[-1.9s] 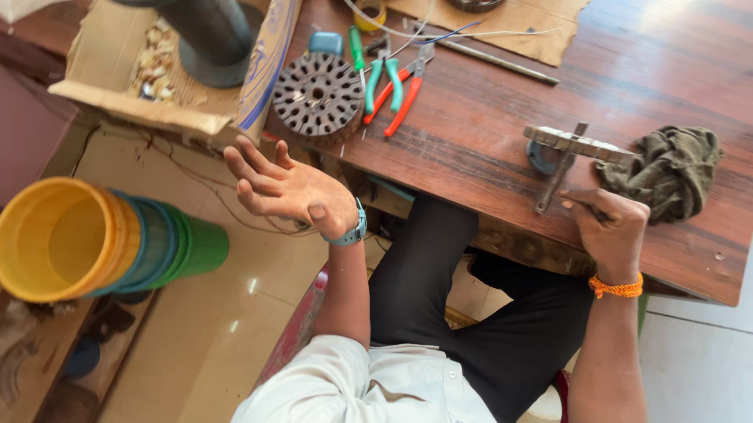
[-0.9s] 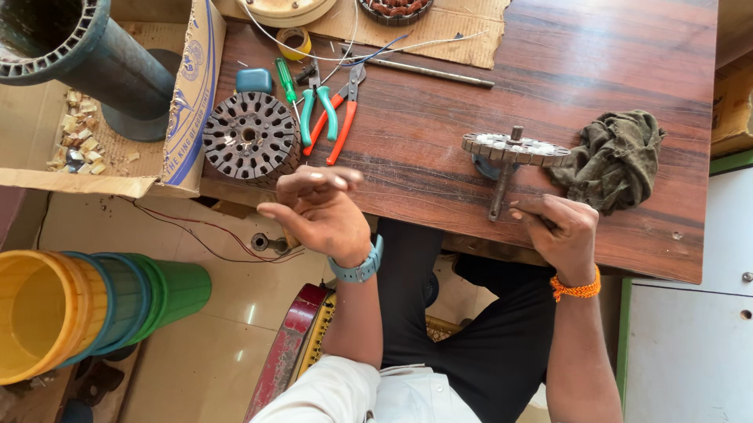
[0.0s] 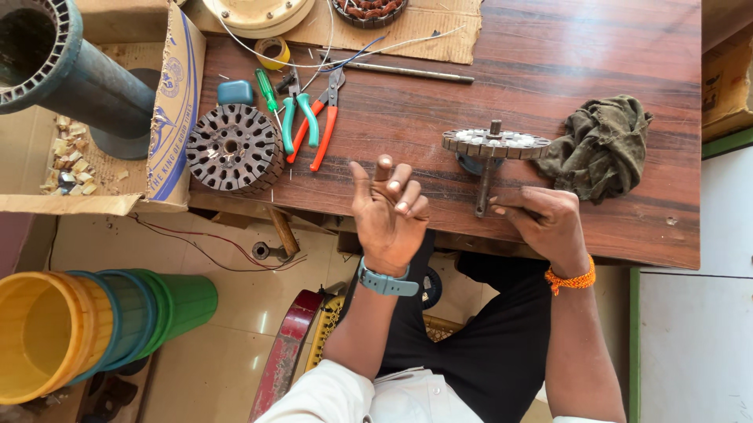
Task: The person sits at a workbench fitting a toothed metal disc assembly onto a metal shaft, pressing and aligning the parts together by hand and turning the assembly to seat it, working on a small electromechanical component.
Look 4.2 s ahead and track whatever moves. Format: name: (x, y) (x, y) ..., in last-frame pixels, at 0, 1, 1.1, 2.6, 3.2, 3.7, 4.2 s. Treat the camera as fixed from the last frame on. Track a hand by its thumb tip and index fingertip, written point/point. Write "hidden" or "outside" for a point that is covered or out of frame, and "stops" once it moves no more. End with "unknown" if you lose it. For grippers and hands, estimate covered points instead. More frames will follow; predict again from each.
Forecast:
toothed metal stator disc on a shaft: (494, 143) (494, 143) (494, 143) hidden hidden (489, 163) (493, 156)
left hand: (351, 161)/(384, 160) (480, 216)/(484, 181) (484, 216)/(488, 175) (495, 172)/(490, 180) unknown

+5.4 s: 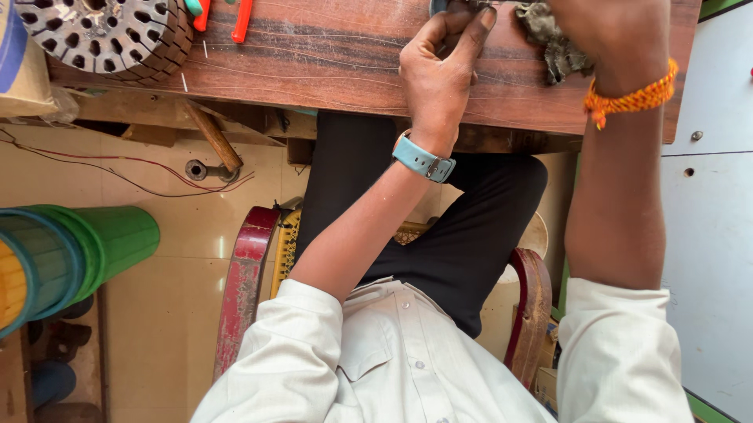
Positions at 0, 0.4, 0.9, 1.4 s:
left hand: (484, 18)/(484, 21) (487, 33)/(472, 9) (466, 19)/outside (455, 13)/outside

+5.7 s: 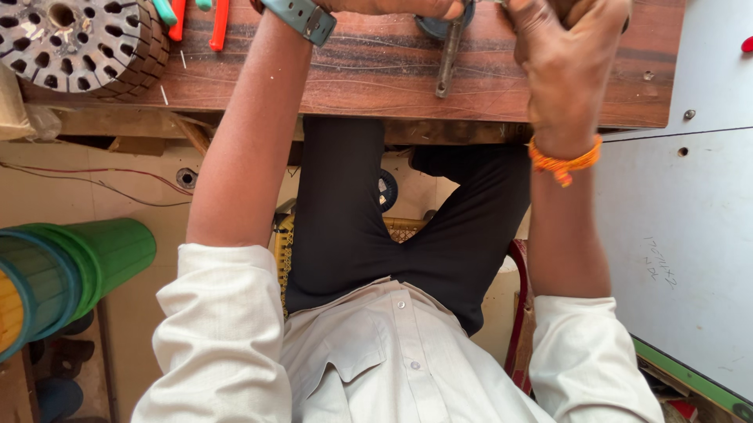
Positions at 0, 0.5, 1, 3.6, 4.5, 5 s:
right hand: outside/(526, 22) (483, 23)/(487, 21) (472, 41)/(470, 40) (470, 46)/(472, 46) outside unknown

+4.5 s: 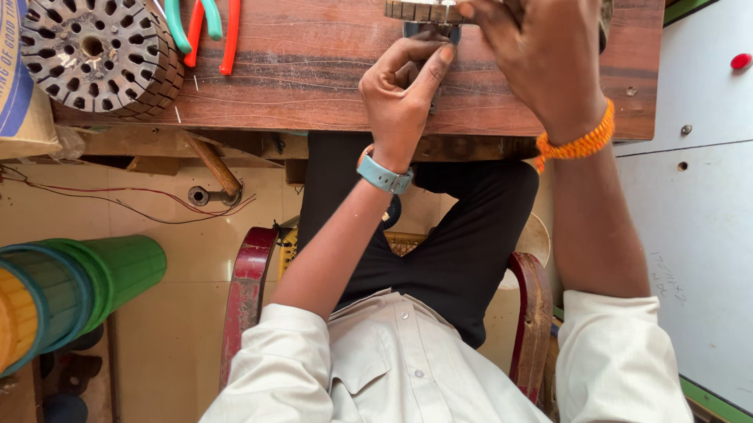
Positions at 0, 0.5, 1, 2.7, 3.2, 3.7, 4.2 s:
toothed metal stator disc on a shaft: (445, 8) (450, 13) (455, 16) (440, 14) (466, 15) (449, 14) (453, 15)
left hand: (447, 54)/(447, 48) (449, 47)/(432, 35) (445, 37)/outside (444, 39)/(442, 44) (449, 34)/outside (438, 37)/(429, 16) (433, 41)/(452, 16)

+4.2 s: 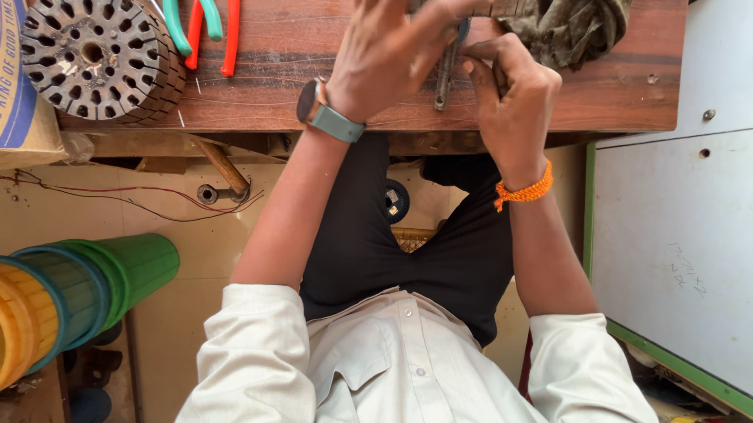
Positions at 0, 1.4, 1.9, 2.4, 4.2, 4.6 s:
left hand: (441, 34)/(460, 7) (452, 31)/(442, 27) unknown

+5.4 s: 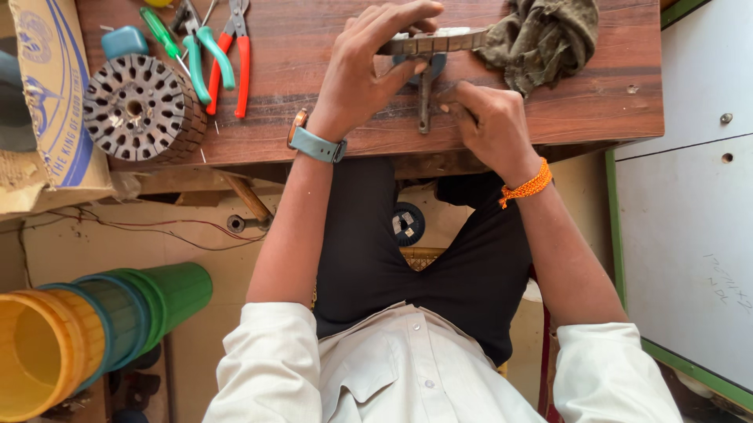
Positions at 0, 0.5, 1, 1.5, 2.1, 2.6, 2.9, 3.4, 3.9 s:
left hand: (423, 62)/(433, 10) (422, 69)/outside (252, 61)/(290, 65) (222, 74)/(246, 92) (226, 75)/(249, 87) (259, 71)/(283, 91) (250, 74)/(274, 96) (266, 77)/(290, 101) (416, 105)/(445, 72)
right hand: (449, 102)/(446, 99) (449, 102)/(450, 95) (436, 109)/(441, 101) (457, 94)/(456, 89) (467, 89)/(470, 76) (447, 112)/(448, 106) (459, 104)/(460, 97) (459, 95)/(467, 66) (452, 72)/(451, 71)

